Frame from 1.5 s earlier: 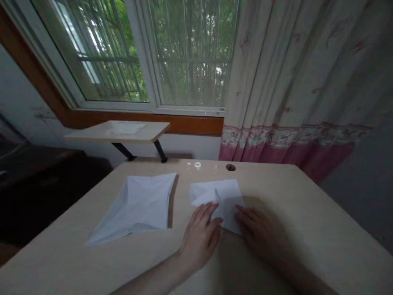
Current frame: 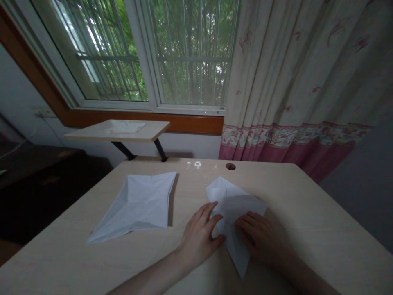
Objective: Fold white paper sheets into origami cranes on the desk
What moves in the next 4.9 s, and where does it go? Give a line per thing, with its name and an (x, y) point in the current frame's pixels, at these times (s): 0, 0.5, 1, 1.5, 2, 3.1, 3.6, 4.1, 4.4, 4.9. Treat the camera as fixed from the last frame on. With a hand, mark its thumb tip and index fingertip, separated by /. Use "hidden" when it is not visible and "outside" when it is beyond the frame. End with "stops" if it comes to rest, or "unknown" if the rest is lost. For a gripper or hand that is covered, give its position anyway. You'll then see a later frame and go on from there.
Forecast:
left hand: (218, 236)/(223, 218) (218, 235)/(224, 218) (213, 222)/(216, 219) (213, 224)/(215, 218) (215, 231)/(218, 216) (223, 251)/(223, 225) (231, 266)/(224, 225) (238, 278)/(224, 223) (240, 282)/(225, 224) (221, 241)/(224, 226)
right hand: (242, 228)/(235, 228) (234, 219)/(235, 223) stops

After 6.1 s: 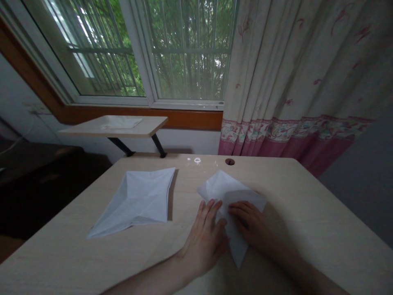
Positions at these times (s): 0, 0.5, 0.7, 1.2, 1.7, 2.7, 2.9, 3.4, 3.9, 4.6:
white origami paper sheet: (229, 210) (226, 208) (226, 207) (223, 203) (222, 199) (221, 193) (221, 193) (223, 200) stops
left hand: (221, 235)/(226, 224) (223, 233)/(223, 234) (223, 235)/(225, 231) (231, 241)/(219, 211) (225, 238)/(221, 223) (210, 213)/(215, 210) (208, 212)/(213, 209) (218, 224)/(209, 204) (204, 213)/(202, 204) (206, 209)/(212, 196)
right hand: (239, 218)/(228, 213) (237, 218)/(227, 214) (240, 218)/(228, 213) (245, 212)/(233, 206) (241, 214)/(228, 207) (250, 212)/(240, 200) (253, 206)/(245, 198) (251, 203)/(249, 201) (257, 205)/(259, 191) (245, 207)/(245, 195)

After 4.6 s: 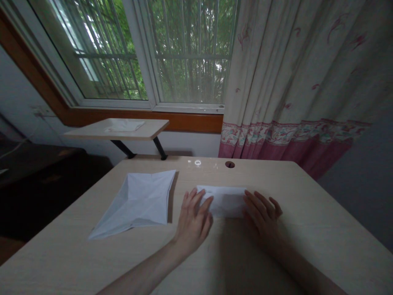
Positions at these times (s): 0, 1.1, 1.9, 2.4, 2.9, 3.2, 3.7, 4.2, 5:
left hand: (206, 212)/(212, 199) (217, 219)/(225, 208) (219, 226)/(227, 218) (219, 230)/(225, 216) (220, 229)/(217, 204) (217, 222)/(209, 200) (206, 212)/(205, 197) (204, 213)/(209, 196) (204, 213)/(203, 196)
right hand: (245, 210)/(245, 198) (235, 217)/(228, 201) (233, 219)/(226, 204) (242, 210)/(234, 197) (256, 213)/(245, 194) (256, 213)/(247, 196) (253, 209)/(245, 197) (242, 208)/(245, 194) (253, 201)/(255, 185)

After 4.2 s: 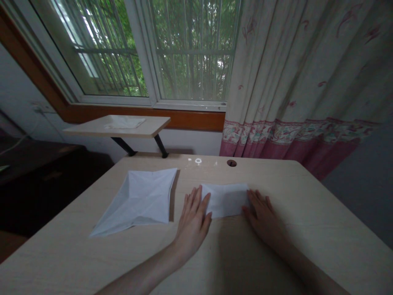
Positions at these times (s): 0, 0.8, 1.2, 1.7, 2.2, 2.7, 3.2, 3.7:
white origami paper sheet: (226, 201) (229, 202) (231, 203) (233, 212) (234, 223) stops
left hand: (206, 211)/(210, 195) (206, 212)/(205, 195) (199, 221)/(203, 196) (204, 214)/(212, 200) (227, 239)/(225, 216) (228, 246)/(225, 216) (229, 260)/(227, 215) (227, 262)/(226, 212)
right hand: (244, 207)/(246, 193) (256, 201)/(258, 184) (278, 197)/(269, 182) (279, 192)/(258, 186) (274, 194)/(254, 188) (274, 194)/(254, 186) (272, 195)/(255, 183) (267, 198)/(251, 186)

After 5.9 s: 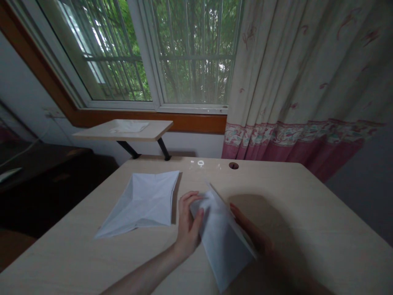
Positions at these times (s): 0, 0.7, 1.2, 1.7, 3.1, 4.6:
white origami paper sheet: (222, 236) (220, 236) (222, 231) (224, 218) (233, 216) (230, 222)
left hand: (199, 209)/(201, 200) (199, 202)/(202, 198) (202, 208)/(210, 201) (204, 204)/(210, 202) (202, 211)/(209, 200) (203, 220)/(213, 219)
right hand: (263, 244)/(233, 213) outside/(220, 240) (238, 283)/(222, 249) (247, 242)/(235, 230) (262, 208)/(261, 196) (263, 227)/(257, 226)

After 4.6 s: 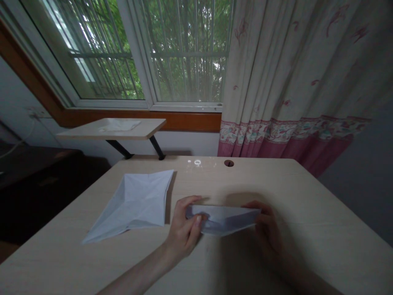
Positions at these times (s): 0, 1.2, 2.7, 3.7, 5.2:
left hand: (197, 218)/(207, 217) (202, 214)/(212, 204) (204, 220)/(202, 202) (203, 218)/(209, 209) (213, 243)/(216, 213)
right hand: (258, 223)/(252, 222) (254, 226)/(245, 223) (254, 212)/(250, 212) (243, 228)/(241, 208) (242, 228)/(237, 220)

